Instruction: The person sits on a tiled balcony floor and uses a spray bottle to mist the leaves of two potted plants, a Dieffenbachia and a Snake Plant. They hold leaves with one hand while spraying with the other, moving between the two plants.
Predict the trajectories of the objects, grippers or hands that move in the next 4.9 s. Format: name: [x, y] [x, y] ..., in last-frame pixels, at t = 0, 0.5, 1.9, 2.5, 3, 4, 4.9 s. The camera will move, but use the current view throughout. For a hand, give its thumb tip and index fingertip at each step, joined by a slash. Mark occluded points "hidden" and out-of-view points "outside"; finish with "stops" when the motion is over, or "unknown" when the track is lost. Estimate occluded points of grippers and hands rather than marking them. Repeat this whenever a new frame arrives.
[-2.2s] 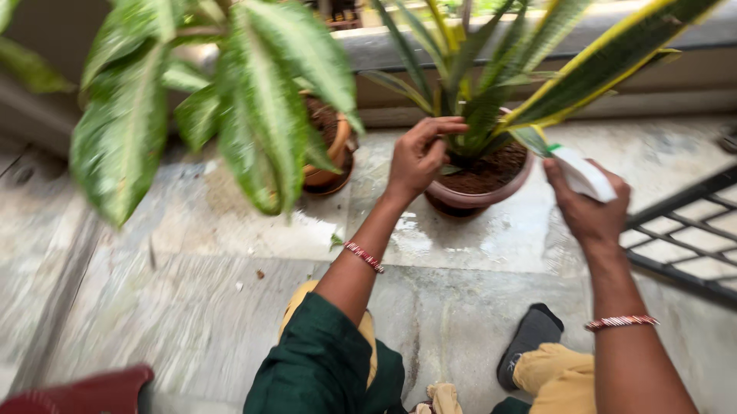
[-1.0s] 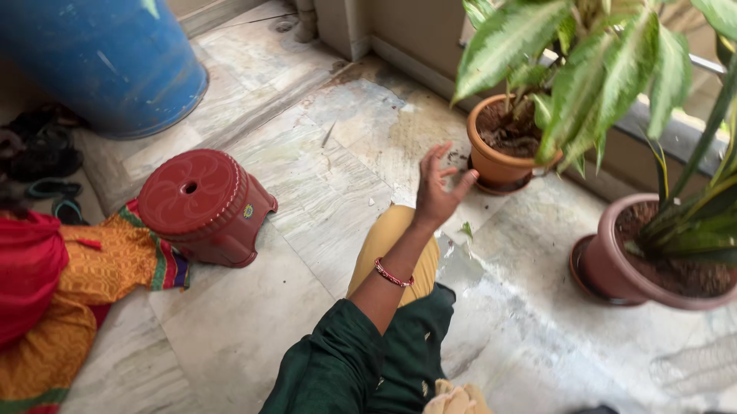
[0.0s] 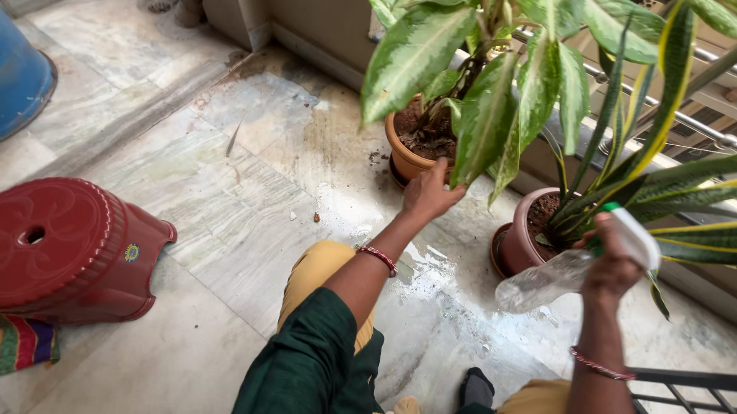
clear spray bottle with white and green nozzle: [570, 268] [568, 233] [672, 296] [691, 299] [689, 297] stops
left hand: [463, 187]/[450, 166] [465, 187]/[476, 149] [494, 191]/[482, 185] stops
right hand: [604, 217]/[609, 211] [578, 191]/[591, 192] [727, 234]/[728, 235] outside outside [727, 248]/[735, 247] outside

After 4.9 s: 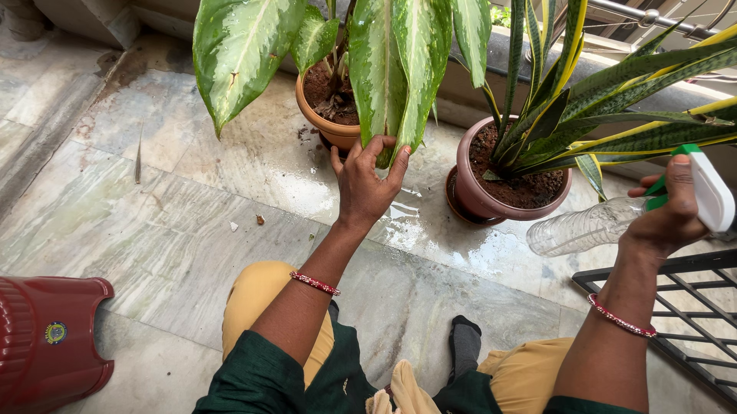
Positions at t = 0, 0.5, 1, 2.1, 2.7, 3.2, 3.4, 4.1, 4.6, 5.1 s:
clear spray bottle with white and green nozzle: [622, 219] [624, 218] [601, 221] [605, 231] [684, 221] [649, 270] [637, 271] [629, 267] [625, 264] [623, 263]
left hand: [407, 152]/[398, 147] [410, 152]/[400, 149] [411, 154]/[401, 150] [417, 147]/[393, 104] [543, 151]/[553, 102] outside outside outside outside outside
right hand: [682, 161]/[679, 155] [664, 154]/[673, 155] [629, 158]/[642, 159] [661, 188]/[656, 188] [725, 189]/[706, 190] [691, 216]/[687, 208] [682, 210]/[668, 210] [687, 213]/[664, 215] [696, 213]/[674, 205] [680, 207]/[666, 203]

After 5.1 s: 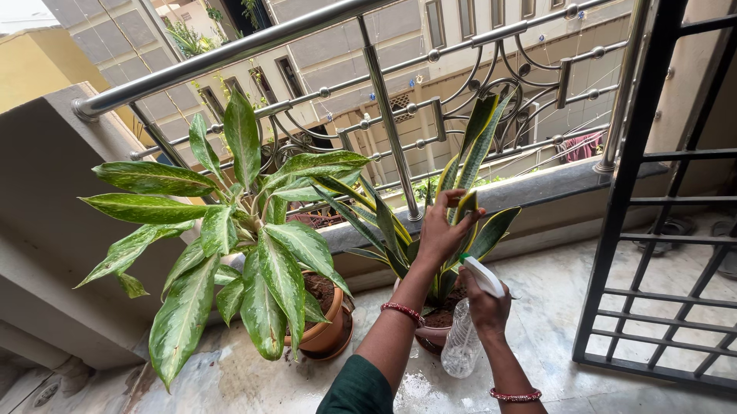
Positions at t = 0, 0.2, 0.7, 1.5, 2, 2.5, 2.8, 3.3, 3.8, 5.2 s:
clear spray bottle with white and green nozzle: [466, 320] [461, 317] [462, 325] [464, 316] [462, 324] [464, 316] [463, 317] [461, 310] [450, 323] [421, 350]
left hand: [481, 212]/[460, 192] [472, 224]/[457, 214] [402, 270]/[392, 269] [393, 287]/[389, 268] [398, 286]/[396, 267] [397, 287]/[395, 268] [396, 292]/[392, 274] [395, 292]/[389, 274] [398, 279]/[390, 261] [332, 331]/[335, 316]
right hand: [463, 270]/[463, 270] [466, 268]/[463, 270] [453, 277]/[452, 282] [446, 283]/[450, 292] [453, 276]/[452, 280] [452, 273]/[452, 284] [452, 269]/[453, 280] [439, 282]/[443, 283] [421, 300]/[424, 293] [393, 332]/[395, 325]

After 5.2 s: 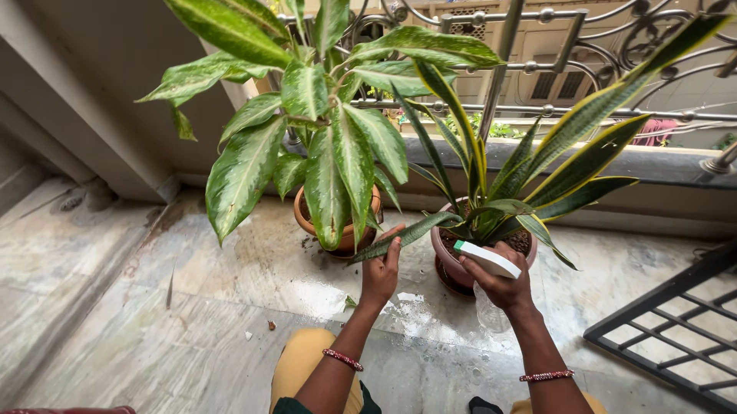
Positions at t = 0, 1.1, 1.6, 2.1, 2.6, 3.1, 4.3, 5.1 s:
clear spray bottle with white and green nozzle: [489, 291] [530, 273] [469, 260] [433, 232] [436, 234] [443, 241] [488, 244] [440, 251]
left hand: [397, 242]/[401, 227] [436, 255]/[403, 222] [469, 291]/[454, 255] [425, 194]/[426, 184] [427, 192]/[435, 181] [450, 208]/[453, 197] [492, 248]/[469, 203] [452, 221]/[445, 215]
right hand: [464, 264]/[465, 257] [602, 246]/[590, 253] [493, 255]/[501, 233] [479, 268]/[477, 263] [446, 296]/[443, 268] [441, 301]/[443, 267] [480, 237]/[482, 228] [599, 238]/[583, 239]

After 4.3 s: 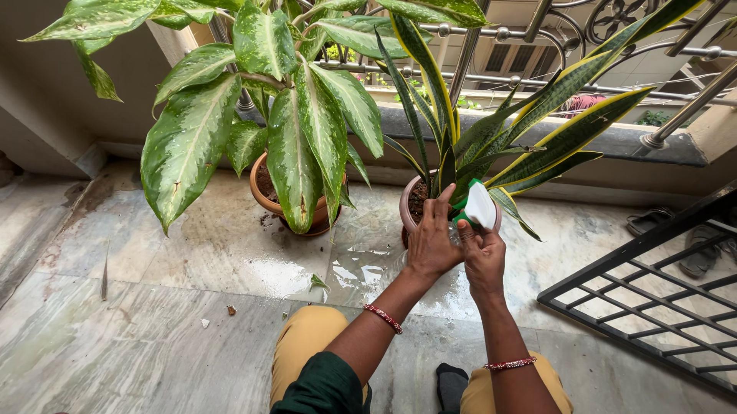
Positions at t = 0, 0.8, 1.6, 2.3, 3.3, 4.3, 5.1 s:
clear spray bottle with white and green nozzle: [470, 230] [420, 239] [424, 242] [428, 241] [425, 241] stops
left hand: [475, 234]/[450, 186] [433, 206]/[424, 199] [441, 214]/[435, 206] [443, 210]/[434, 206] [426, 188]/[438, 184] [448, 213]/[437, 203] [445, 216]/[432, 195]
right hand: [462, 223]/[462, 212] [578, 221]/[562, 223] [556, 226]/[546, 228] [540, 224]/[529, 226] [434, 292]/[419, 272] [555, 228]/[546, 230] [552, 229]/[542, 231]

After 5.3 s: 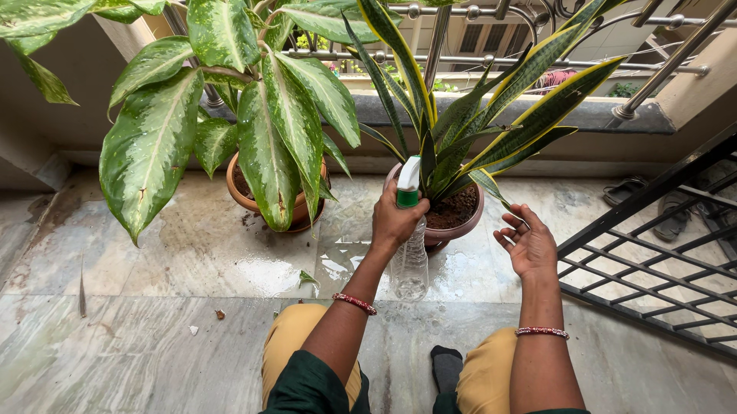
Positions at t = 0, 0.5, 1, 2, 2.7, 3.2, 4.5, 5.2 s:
clear spray bottle with white and green nozzle: [410, 236] [441, 243] [490, 234] [496, 261] [517, 245] [524, 240] [514, 228] [505, 244]
left hand: [428, 201]/[414, 187] [469, 218]/[440, 196] [463, 193]/[452, 164] [435, 258]/[423, 211] [417, 246]/[403, 201] [526, 168]/[527, 143] [420, 171]/[388, 130] [430, 176]/[405, 128]
right hand: [523, 206]/[512, 209] [439, 236]/[444, 203] [503, 194]/[510, 179] [471, 234]/[470, 225] [540, 197]/[546, 199] [545, 194]/[546, 193] [501, 204]/[505, 199] [520, 198]/[513, 199]

